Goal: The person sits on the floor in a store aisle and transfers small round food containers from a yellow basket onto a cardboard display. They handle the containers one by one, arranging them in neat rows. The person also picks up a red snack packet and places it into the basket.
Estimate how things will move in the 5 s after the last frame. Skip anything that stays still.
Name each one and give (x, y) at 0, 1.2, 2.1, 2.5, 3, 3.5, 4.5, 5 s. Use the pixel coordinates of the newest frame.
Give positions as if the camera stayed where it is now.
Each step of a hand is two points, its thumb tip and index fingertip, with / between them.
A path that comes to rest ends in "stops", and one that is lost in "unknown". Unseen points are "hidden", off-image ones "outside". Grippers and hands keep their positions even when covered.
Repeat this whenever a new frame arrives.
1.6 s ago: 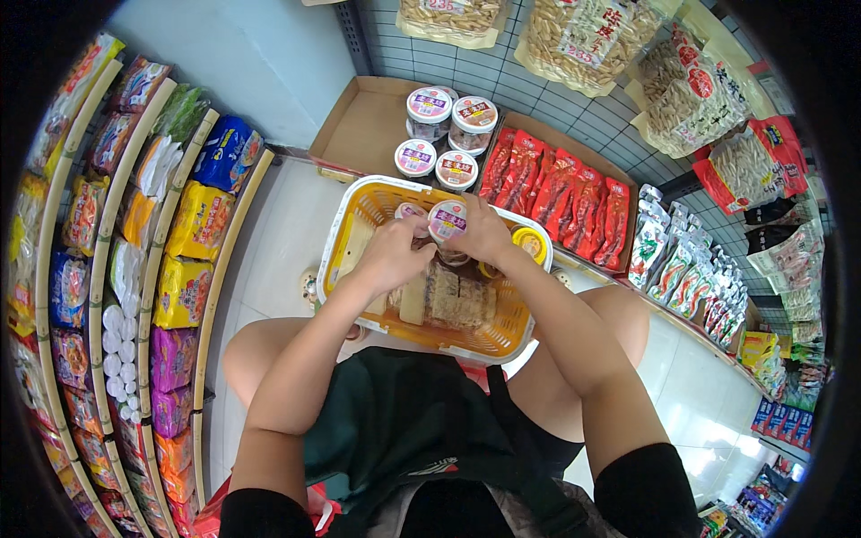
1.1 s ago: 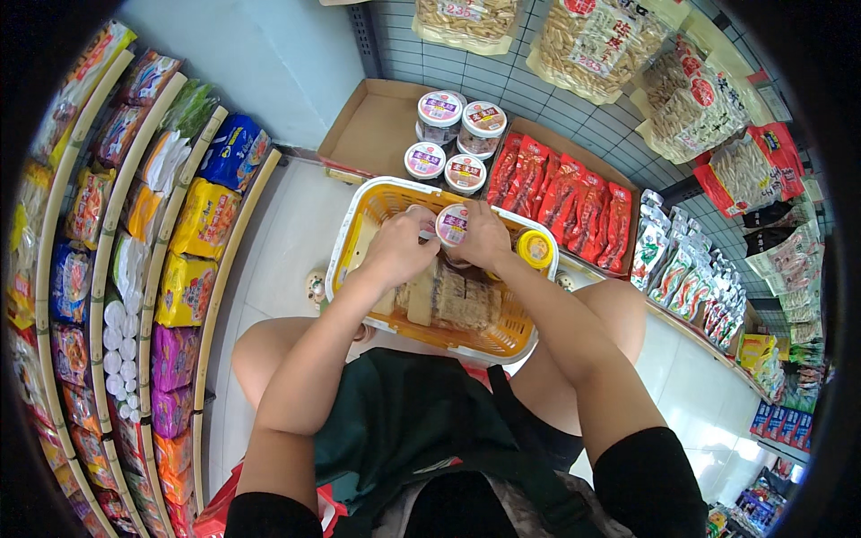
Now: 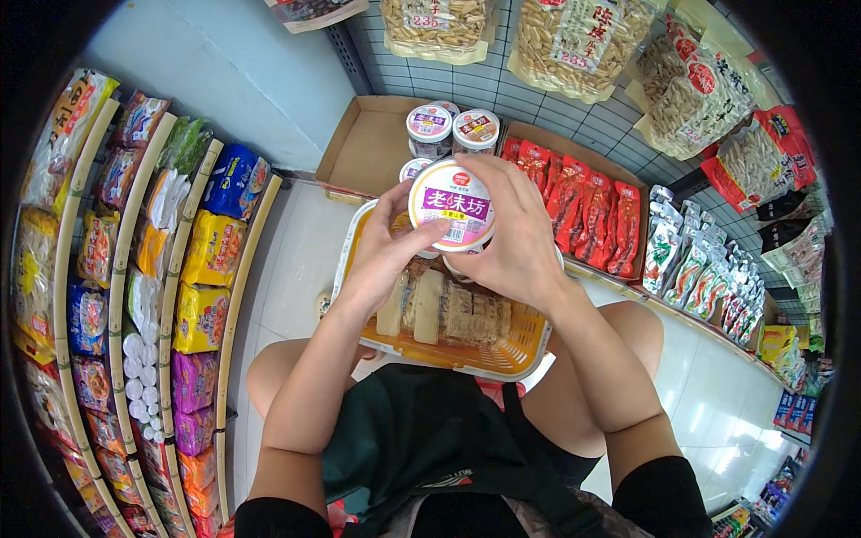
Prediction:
white-lidded tub with purple label: (452, 206) (443, 203) (383, 140) (402, 114) stops
white-lidded tub with purple label: (419, 238) (419, 238) (419, 238) (419, 238) (422, 242) (433, 254) (479, 293) (454, 266)
left hand: (443, 220)/(414, 188) (433, 219)/(401, 185) (379, 148)/(377, 154) (387, 137)/(386, 132) (432, 262)/(397, 232) (453, 274)/(411, 248) (486, 287)/(406, 258) (464, 269)/(393, 237)
right hand: (456, 239)/(464, 160) (447, 238)/(454, 158) (449, 219)/(449, 180) (477, 231)/(469, 208) (474, 239)/(471, 223) (469, 254)/(474, 242) (469, 253)/(458, 234) (466, 240)/(453, 218)

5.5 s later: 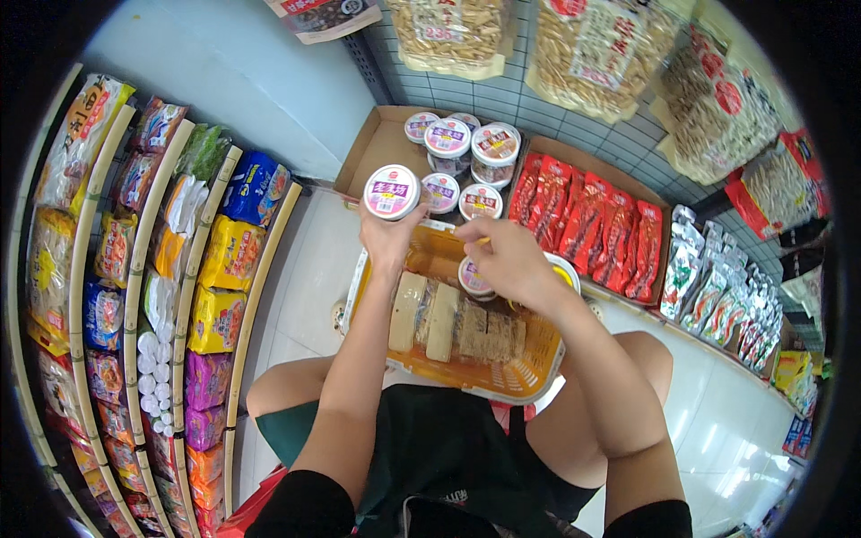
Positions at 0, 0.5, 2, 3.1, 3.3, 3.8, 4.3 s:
white-lidded tub with purple label: (391, 192) (399, 164) (406, 152) stops
white-lidded tub with purple label: (475, 277) hidden (473, 279) (407, 241) (368, 180) (387, 176) (394, 182)
left hand: (425, 207)/(377, 194) (421, 179)/(382, 175) (506, 290)/(436, 263) (436, 245)/(368, 230) (398, 192)/(339, 176) (404, 195)/(364, 171) (406, 201)/(378, 184)
right hand: (472, 245)/(463, 236) (441, 229)/(438, 217) (480, 253)/(480, 231) (499, 257)/(494, 241) (487, 268)/(481, 254) (470, 250)/(467, 236) (491, 213)/(486, 207)

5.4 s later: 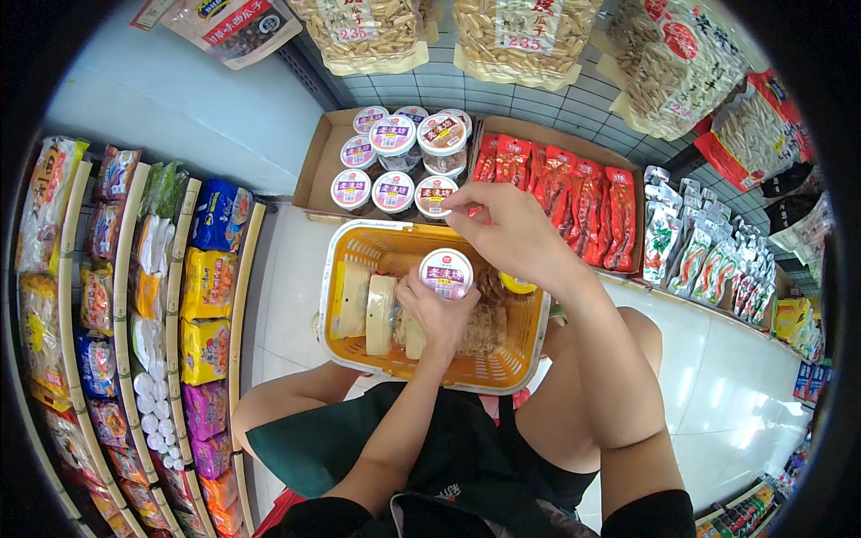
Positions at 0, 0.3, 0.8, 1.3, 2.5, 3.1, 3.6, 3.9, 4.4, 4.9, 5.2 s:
white-lidded tub with purple label: (445, 274) (422, 268) (409, 271) (331, 212) (345, 134) stops
yellow-lidded jar: (518, 280) (518, 280) (518, 280) (518, 280) (521, 272) (537, 274) (520, 282) (461, 257) (296, 174) (309, 189) (307, 186)
left hand: (469, 287)/(416, 264) (456, 279)/(377, 255) (441, 279)/(356, 263) (370, 210)/(298, 211) (522, 291)/(499, 248) (548, 287)/(510, 235) (534, 293)/(484, 239) (486, 267)/(426, 221) (323, 180)/(278, 167) (329, 198)/(299, 183) (320, 198)/(297, 190)
right hand: (455, 220)/(450, 206) (439, 248)/(437, 214) (426, 300)/(415, 228) (460, 206)/(451, 191) (514, 229)/(514, 218) (532, 225)/(532, 214) (515, 211)/(510, 209) (491, 215)/(490, 208) (451, 208)/(454, 200) (436, 209)/(438, 199) (443, 210)/(447, 204)

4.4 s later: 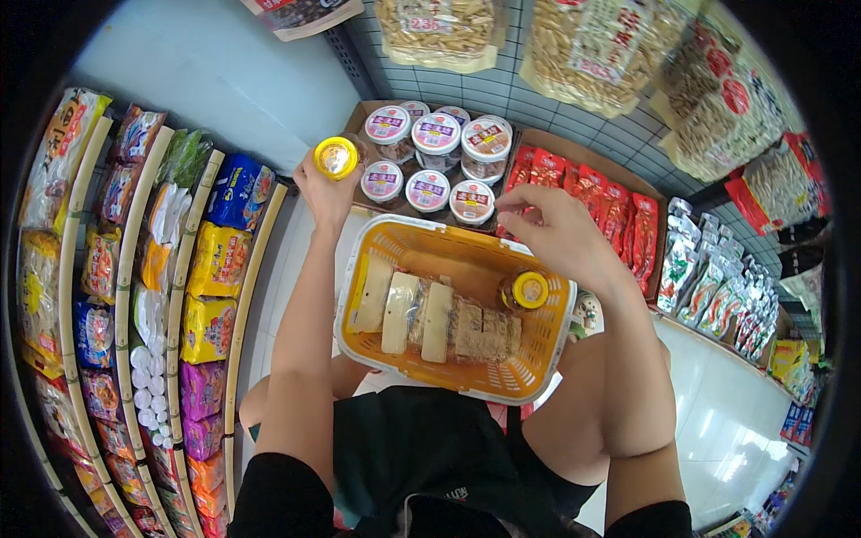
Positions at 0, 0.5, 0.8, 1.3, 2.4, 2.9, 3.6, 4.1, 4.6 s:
yellow-lidded jar: (336, 159) (340, 175) (338, 172) (349, 175) (349, 175) (349, 175) (349, 157) (369, 113) (369, 113)
yellow-lidded jar: (530, 289) (530, 289) (530, 289) (530, 290) (522, 287) (380, 222) (331, 178) (356, 156) (353, 149)
left hand: (361, 169)/(316, 149) (359, 187)/(329, 169) (350, 187)/(326, 175) (515, 295)/(500, 272) (532, 308)/(503, 246) (412, 235)/(363, 203) (352, 186)/(317, 179) (373, 164)/(341, 160) (391, 198)/(375, 189)
right hand: (503, 218)/(504, 210) (486, 216)/(486, 206) (493, 219)/(495, 212) (519, 225)/(517, 216) (524, 243)/(522, 231) (464, 254)/(465, 237) (440, 252)/(443, 235) (451, 254)/(456, 240) (467, 247)/(472, 230)

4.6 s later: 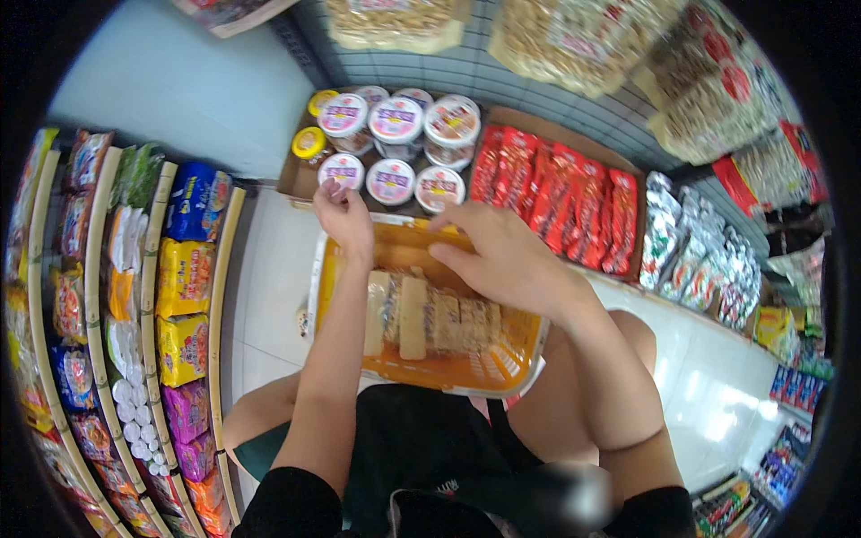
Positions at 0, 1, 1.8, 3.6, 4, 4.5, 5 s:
yellow-lidded jar: hidden hidden (447, 277) (290, 167) (296, 170) (298, 168) (308, 170)
left hand: (355, 192)/(337, 184) (498, 296)/(481, 268) (474, 289)/(413, 265) (316, 171)/(277, 175) (317, 183)/(280, 174) (321, 181)/(284, 166) (329, 190)/(288, 166)
right hand: (443, 249)/(446, 228) (538, 252)/(535, 233) (474, 285)/(471, 235) (428, 258)/(427, 236) (433, 264)/(433, 242) (447, 264)/(446, 243) (463, 259)/(463, 240)

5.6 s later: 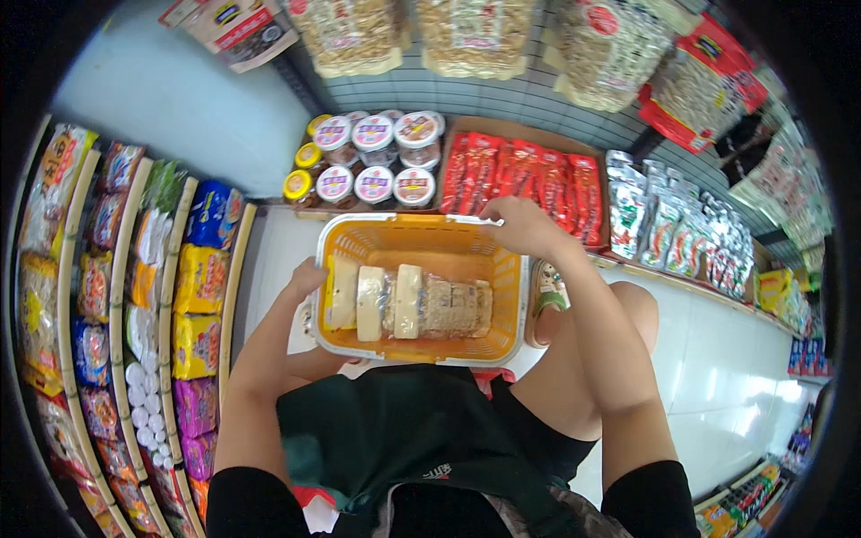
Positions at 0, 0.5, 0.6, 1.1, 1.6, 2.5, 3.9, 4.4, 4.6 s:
yellow shopping basket: (421, 289) (501, 304) (506, 305) (501, 302) stops
red snack packets: (517, 171) (517, 171) (517, 171) (517, 171) (518, 170) (561, 206) (578, 200) (559, 245) (555, 251)
left hand: (329, 270)/(319, 262) (409, 278)/(396, 260) (418, 278)/(404, 262) (481, 203)/(470, 188) (508, 206)/(498, 190) (542, 209)/(549, 202) unknown
right hand: (486, 229)/(487, 217) (543, 259)/(546, 251) (556, 276)/(559, 267) (551, 244)/(556, 242) (494, 207)/(527, 194) (567, 271)/(555, 237) (566, 242)/(562, 233) (552, 257)/(547, 249) (545, 264)/(541, 254)

